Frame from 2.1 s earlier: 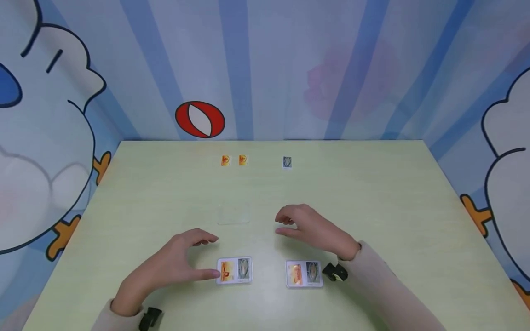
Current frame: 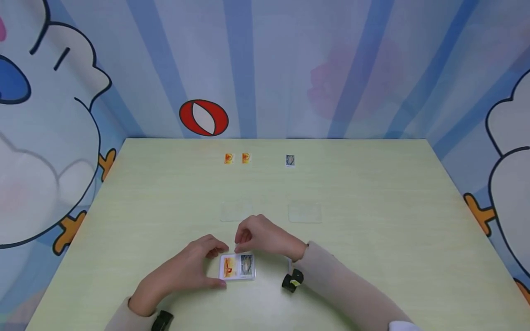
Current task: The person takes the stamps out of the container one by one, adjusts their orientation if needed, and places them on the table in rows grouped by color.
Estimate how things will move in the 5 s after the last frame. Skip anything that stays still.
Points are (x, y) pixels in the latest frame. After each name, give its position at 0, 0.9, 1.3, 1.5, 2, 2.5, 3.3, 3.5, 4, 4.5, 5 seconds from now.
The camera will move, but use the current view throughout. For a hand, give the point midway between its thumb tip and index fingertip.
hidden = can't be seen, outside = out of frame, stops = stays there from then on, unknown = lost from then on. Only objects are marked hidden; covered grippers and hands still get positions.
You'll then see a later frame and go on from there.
orange stamp: (230, 267) (230, 267) (230, 268) (230, 268) (230, 267) (231, 265) (232, 265) (232, 264) (233, 261) (235, 255) (238, 247)

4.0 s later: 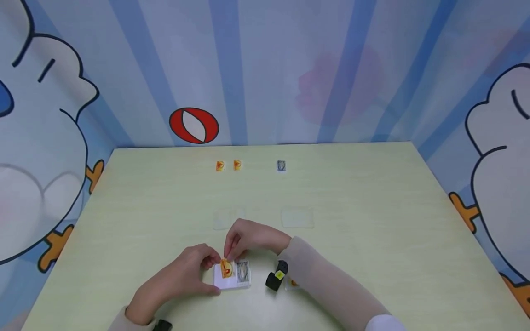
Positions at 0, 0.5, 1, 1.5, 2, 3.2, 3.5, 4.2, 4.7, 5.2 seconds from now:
orange stamp: (227, 268) (229, 262) (231, 254) (236, 242) (242, 234) (248, 217) (250, 212) (252, 203) (252, 196) (250, 188)
right hand: (229, 252) (231, 246) (233, 238) (238, 228) (242, 220) (250, 205) (250, 201) (253, 193) (253, 187) (251, 179)

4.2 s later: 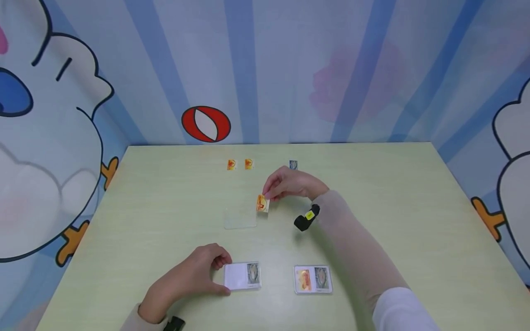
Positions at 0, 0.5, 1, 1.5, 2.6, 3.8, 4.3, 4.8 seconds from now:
orange stamp: (263, 203) (264, 196) (262, 188) (260, 183) (263, 172) (264, 166) stops
right hand: (264, 193) (264, 187) (262, 179) (261, 174) (263, 165) (264, 160) stops

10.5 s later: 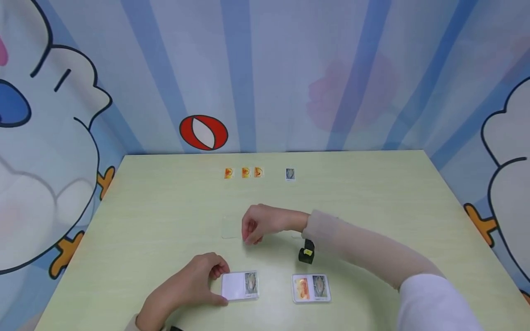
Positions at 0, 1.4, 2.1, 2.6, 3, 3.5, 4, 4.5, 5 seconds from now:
right hand: (247, 236) (249, 260) (249, 266) stops

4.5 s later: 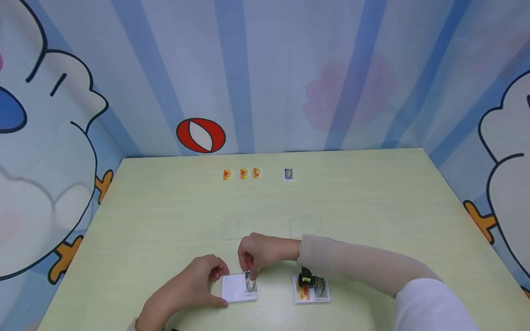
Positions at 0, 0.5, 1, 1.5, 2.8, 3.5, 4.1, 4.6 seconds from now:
gray stamp: (251, 283) (251, 283) (251, 284) (252, 284) (256, 270) (260, 263) (266, 258) (270, 251)
right hand: (250, 267) (249, 266) (249, 266) (248, 265) (254, 254) (258, 246) (265, 241) (268, 236)

